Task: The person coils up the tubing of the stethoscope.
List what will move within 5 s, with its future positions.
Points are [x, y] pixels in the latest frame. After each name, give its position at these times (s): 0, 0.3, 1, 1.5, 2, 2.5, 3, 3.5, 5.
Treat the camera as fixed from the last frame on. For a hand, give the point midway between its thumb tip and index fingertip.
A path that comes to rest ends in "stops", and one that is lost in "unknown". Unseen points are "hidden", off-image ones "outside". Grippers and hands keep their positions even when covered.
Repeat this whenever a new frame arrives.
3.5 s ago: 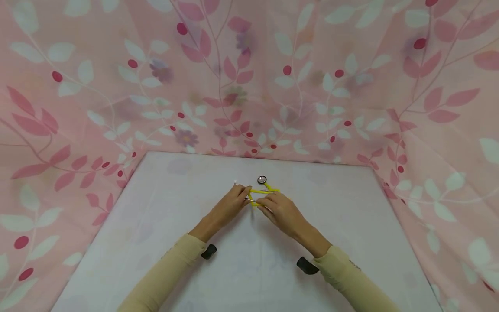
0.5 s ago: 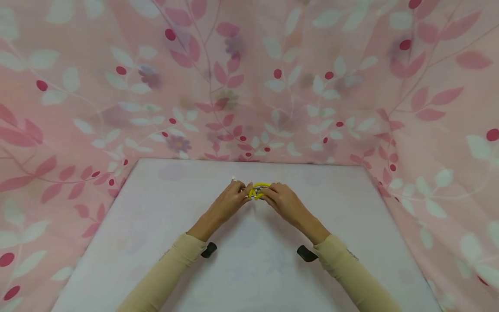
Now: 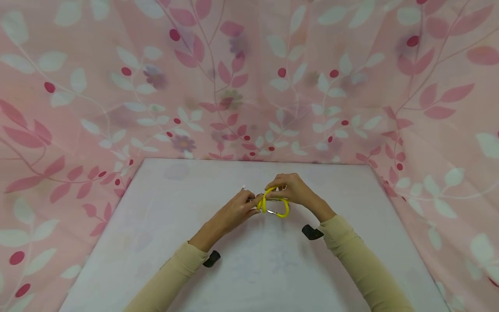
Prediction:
yellow stethoscope: [271, 201] [273, 201] [270, 190] [268, 184] [267, 186] [270, 200] [273, 204] [271, 194] [261, 193]
left hand: [260, 207] [262, 208] [259, 193] [257, 186] [256, 186] [260, 201] [263, 208] [261, 199] [255, 195]
right hand: [266, 195] [269, 191] [268, 196] [267, 206] [265, 211] [270, 196] [271, 192] [270, 197] [260, 207]

